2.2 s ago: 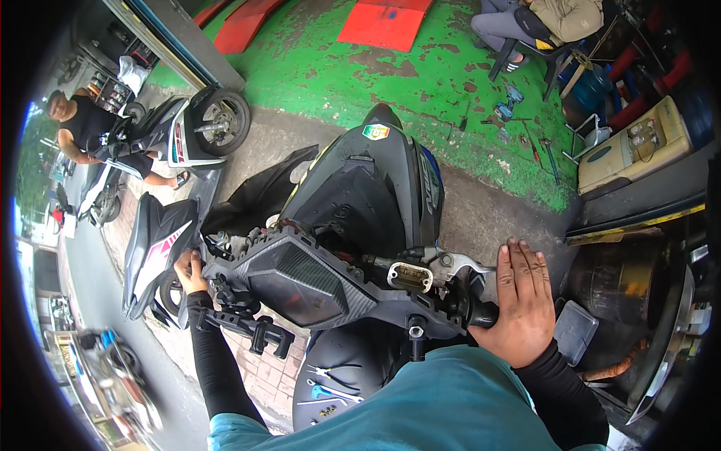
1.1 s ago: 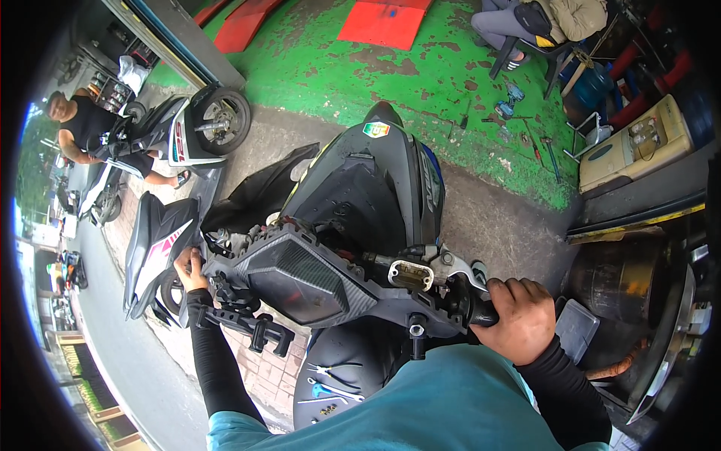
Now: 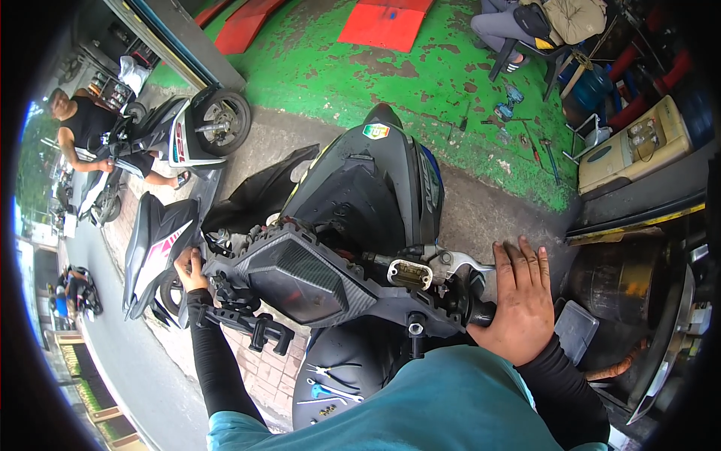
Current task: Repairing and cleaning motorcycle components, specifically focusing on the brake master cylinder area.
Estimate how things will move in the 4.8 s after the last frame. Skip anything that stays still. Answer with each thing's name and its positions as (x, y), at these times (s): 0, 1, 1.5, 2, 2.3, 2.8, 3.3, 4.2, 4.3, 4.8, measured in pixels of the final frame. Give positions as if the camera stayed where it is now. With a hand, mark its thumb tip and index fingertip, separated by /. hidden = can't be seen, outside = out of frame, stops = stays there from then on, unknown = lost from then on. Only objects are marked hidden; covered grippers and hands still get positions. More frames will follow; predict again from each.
right hand: (475, 318)/(501, 252) (477, 320)/(495, 280) (473, 315)/(502, 258) (478, 324)/(492, 288) (474, 318)/(497, 260) (478, 322)/(488, 288) (475, 316)/(499, 259) (474, 311)/(502, 252) (474, 315)/(501, 256) (471, 315)/(491, 287)

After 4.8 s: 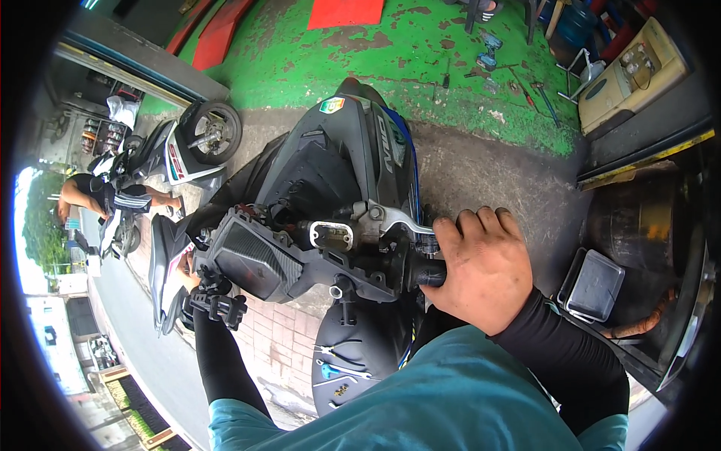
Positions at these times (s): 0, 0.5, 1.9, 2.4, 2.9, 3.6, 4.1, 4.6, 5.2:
silver brake lever: (403, 220) (402, 222) (444, 252) (444, 252) (433, 231) (442, 245) (438, 247) (438, 248) (433, 261)
small metal wrench: hidden hidden (439, 295) (417, 173) (389, 201) (383, 209) (392, 153) (511, 130) (550, 156)
left hand: (193, 257)/(191, 259) (185, 262)/(182, 263) (480, 408)/(476, 329) (451, 287)/(425, 299) (433, 254)/(425, 212) (449, 266)/(428, 226) (437, 259)/(440, 208) (436, 252)/(441, 213) (429, 266)/(443, 236)
right hand: (434, 278)/(450, 244) (433, 279)/(441, 222) (477, 295)/(440, 251) (450, 179)/(441, 171) (408, 198)/(407, 197) (402, 192)/(391, 181) (412, 141)/(400, 135) (518, 133)/(516, 132) (556, 156)/(559, 159)

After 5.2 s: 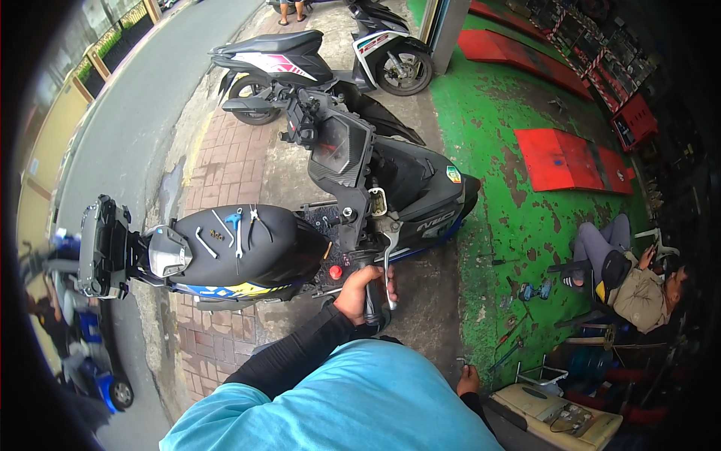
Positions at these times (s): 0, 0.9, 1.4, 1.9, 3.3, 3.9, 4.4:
silver brake lever: (386, 266) (403, 266) (405, 265) (404, 265) (405, 265) (387, 266) (388, 266)
left hand: (369, 273)/(392, 276) (379, 269)/(410, 271) (381, 268)/(411, 269) (378, 271)/(410, 267) (373, 262)/(416, 268) (373, 265)/(394, 275) (376, 268)/(395, 277)

